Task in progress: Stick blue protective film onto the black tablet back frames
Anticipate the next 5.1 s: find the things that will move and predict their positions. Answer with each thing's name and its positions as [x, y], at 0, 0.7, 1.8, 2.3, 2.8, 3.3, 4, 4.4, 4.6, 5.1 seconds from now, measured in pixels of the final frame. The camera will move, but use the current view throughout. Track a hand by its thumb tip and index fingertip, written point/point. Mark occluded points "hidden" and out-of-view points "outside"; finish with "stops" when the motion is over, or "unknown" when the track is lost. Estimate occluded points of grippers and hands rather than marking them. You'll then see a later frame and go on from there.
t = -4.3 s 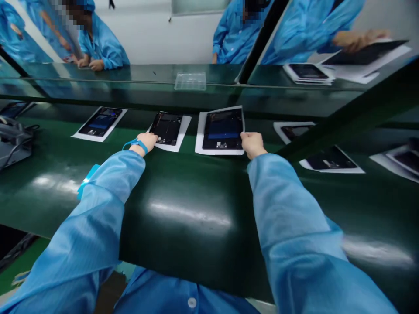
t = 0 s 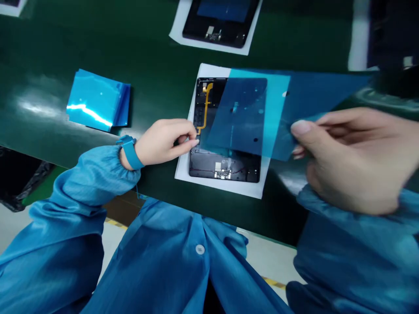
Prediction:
black tablet back frame with white paper liner: [228, 129] [231, 128] [234, 123] [233, 125] [230, 129] [229, 131] [229, 131] [228, 129] [223, 128] [224, 129]
blue protective film: [268, 113] [241, 138] [243, 142] [240, 141] [236, 141] [234, 141] [233, 140] [230, 135] [223, 131] [224, 130]
left hand: [198, 141]/[192, 144] [196, 148]/[193, 153] [196, 150]/[193, 154] [196, 148]/[193, 153] [196, 147]/[193, 153] [196, 148]/[193, 153] [195, 147]/[193, 152] [198, 145]/[204, 136] [206, 142]/[211, 126] [209, 110]/[220, 99]
right hand: [288, 126]/[298, 124] [253, 136]/[261, 136] [251, 137]/[260, 139] [251, 138]/[258, 139] [251, 137]/[258, 138] [248, 137]/[255, 137] [248, 136]/[255, 137] [260, 124]/[264, 126] [280, 108]/[278, 121] [220, 155]/[215, 146]

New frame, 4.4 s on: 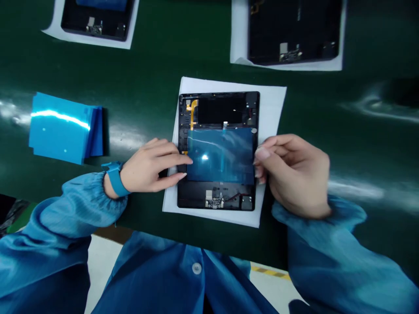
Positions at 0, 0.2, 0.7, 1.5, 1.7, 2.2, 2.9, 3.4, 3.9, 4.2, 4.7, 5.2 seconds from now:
black tablet back frame with white paper liner: [218, 151] [215, 151] [215, 154] [215, 151] [214, 150] [217, 147] outside outside outside stops
black tablet back frame with white paper liner: [295, 29] [295, 29] [295, 29] [295, 29] [295, 29] [295, 29] outside outside [175, 105] [197, 180] [217, 180] [217, 180]
blue protective film: [221, 156] [216, 154] [216, 155] [217, 156] [217, 153] [216, 150] outside outside outside stops
blue protective film: hidden hidden hidden hidden hidden hidden hidden hidden [19, 144] [19, 144] [46, 138] [163, 215]
left hand: [185, 175]/[191, 163] [194, 169]/[198, 148] [194, 132]/[207, 118] [196, 95]/[200, 80] [201, 89]/[202, 78] [210, 69]/[209, 72] [164, 37]/[144, 34] [155, 9]/[139, 9] [130, 116]/[120, 122] [102, 153]/[90, 149] [86, 148]/[78, 148] [153, 187]/[150, 183]
right hand: [252, 151]/[258, 150] [275, 139]/[273, 146] [210, 187]/[205, 172] [197, 187]/[197, 160] [211, 173]/[214, 145] [259, 180]/[264, 150] outside [297, 18]/outside [233, 94]/[224, 125] [226, 180]/[230, 176] [254, 176]/[256, 157] [147, 218]/[153, 172]

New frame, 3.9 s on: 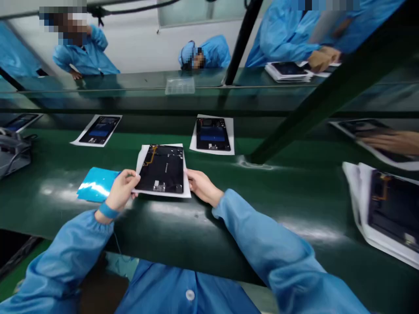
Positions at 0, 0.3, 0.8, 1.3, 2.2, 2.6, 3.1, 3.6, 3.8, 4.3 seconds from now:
black tablet back frame with white paper liner: [161, 169] [171, 200] [177, 196] [177, 196] [177, 196] [177, 196] [177, 196] [177, 196] [177, 196] [186, 193]
blue protective film: [97, 183] [97, 183] [102, 184] [154, 196] [133, 153] [149, 171] [162, 206] [163, 202] [169, 197] [182, 187]
pale blue film backing sheet: hidden hidden hidden [155, 196] [168, 196] [98, 287] hidden hidden hidden hidden
left hand: [144, 174]/[137, 177] [123, 193]/[116, 192] [113, 192]/[107, 193] [151, 203]/[149, 205] [123, 155]/[120, 155] [137, 170]/[130, 177] [163, 215]/[158, 221] [173, 197]/[173, 180] [171, 192]/[170, 190] [166, 195]/[161, 194]
right hand: [183, 166]/[186, 178] [189, 205]/[196, 207] [208, 205]/[210, 196] [147, 218]/[151, 198] [188, 203]/[188, 199] [102, 272]/[103, 275] [173, 234]/[168, 220] [187, 204]/[181, 200] [191, 197]/[187, 190] [198, 190]/[203, 191]

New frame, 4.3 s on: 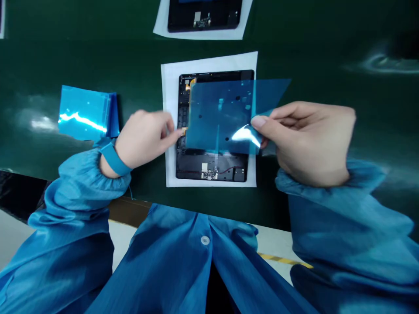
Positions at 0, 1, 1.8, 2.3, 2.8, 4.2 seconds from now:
black tablet back frame with white paper liner: [215, 126] [221, 121] [223, 121] [221, 123] [218, 129] [216, 129]
blue protective film: [228, 117] [225, 128] [223, 127] [223, 128] [220, 126] [220, 125]
left hand: [183, 133]/[173, 131] [185, 155]/[183, 158] [186, 155]/[183, 159] [186, 155]/[183, 157] [185, 155]/[182, 157] [180, 138]/[185, 134]
right hand: [245, 122]/[255, 122] [238, 132]/[249, 132] [235, 132]/[249, 132] [237, 133]/[249, 132] [238, 130]/[244, 130] [235, 124]/[245, 119]

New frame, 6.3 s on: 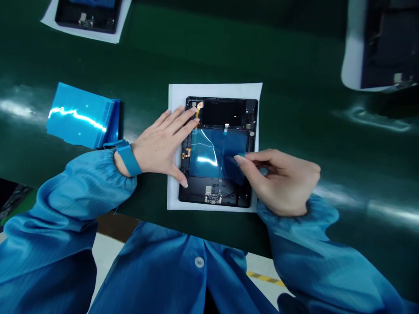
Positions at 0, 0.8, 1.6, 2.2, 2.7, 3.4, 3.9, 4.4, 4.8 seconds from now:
black tablet back frame with white paper liner: [218, 153] [221, 151] [220, 149] [220, 149] [224, 146] [221, 146] [222, 147] [221, 152] [221, 155]
blue protective film: [219, 154] [228, 157] [229, 155] [228, 157] [240, 169] [250, 144] [249, 138] [230, 150] [231, 152]
left hand: [188, 185]/[201, 120] [194, 182]/[203, 124] [194, 180]/[202, 120] [192, 184]/[203, 120] [193, 186]/[202, 121] [207, 180]/[208, 127] [205, 165]/[200, 147] [188, 201]/[182, 197] [190, 192]/[182, 186]
right hand: [237, 159]/[241, 161] [246, 154]/[252, 155] [245, 154]/[252, 154] [244, 155]/[251, 155] [258, 157]/[269, 158] [265, 146]/[276, 147] [264, 149]/[273, 150] [244, 154]/[253, 154] [243, 156]/[252, 157]

